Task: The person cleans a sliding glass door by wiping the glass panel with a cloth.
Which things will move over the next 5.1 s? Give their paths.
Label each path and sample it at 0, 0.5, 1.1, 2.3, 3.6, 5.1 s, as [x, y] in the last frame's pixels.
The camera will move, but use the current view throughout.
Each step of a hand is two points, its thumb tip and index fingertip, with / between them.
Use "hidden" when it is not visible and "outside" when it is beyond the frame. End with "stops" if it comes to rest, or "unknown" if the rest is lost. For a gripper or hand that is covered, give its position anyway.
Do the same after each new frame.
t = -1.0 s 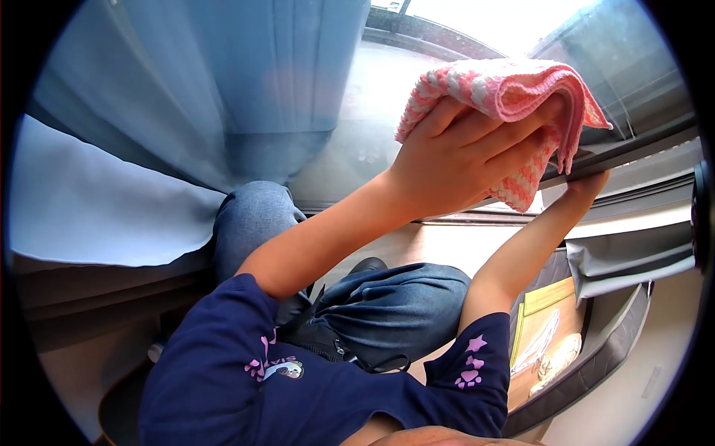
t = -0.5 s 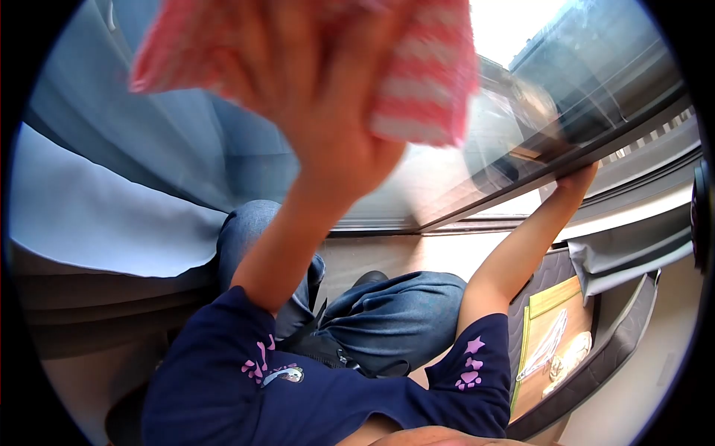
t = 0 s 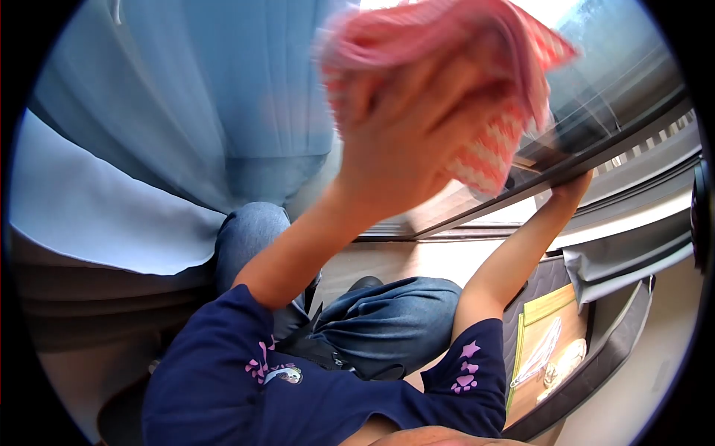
pink and white striped cloth: [441, 78] [398, 67] [442, 99] [375, 62] [413, 81] [345, 72]
left hand: [458, 140]/[487, 102] [463, 139]/[474, 83] [470, 153]/[491, 126] [431, 87]/[423, 25] [462, 142]/[471, 108] [428, 115]/[441, 84]

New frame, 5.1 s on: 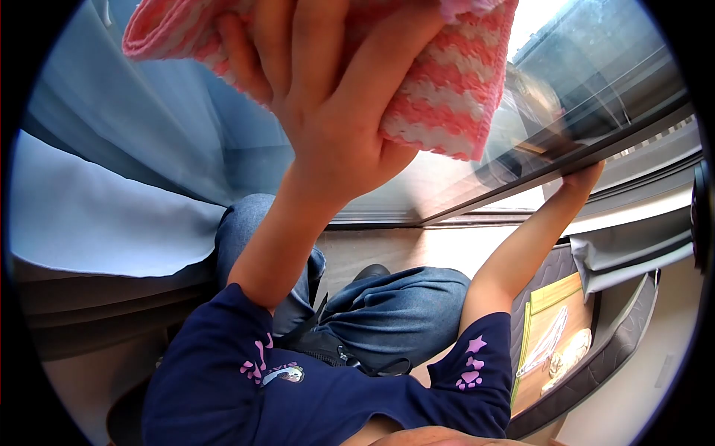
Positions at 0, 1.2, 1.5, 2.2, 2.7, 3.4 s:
pink and white striped cloth: [341, 50] [276, 35] [442, 69] [399, 62] [431, 77] [422, 74]
left hand: [435, 96]/[450, 61] [385, 20]/outside [477, 63]/outside [464, 104]/[477, 63] [484, 122]/[504, 97] [450, 122]/[487, 79]
right hand: [608, 145]/[577, 143] [596, 144]/[583, 132] [593, 142]/[581, 132] [598, 142]/[586, 130] [599, 141]/[586, 128] [594, 145]/[579, 135]

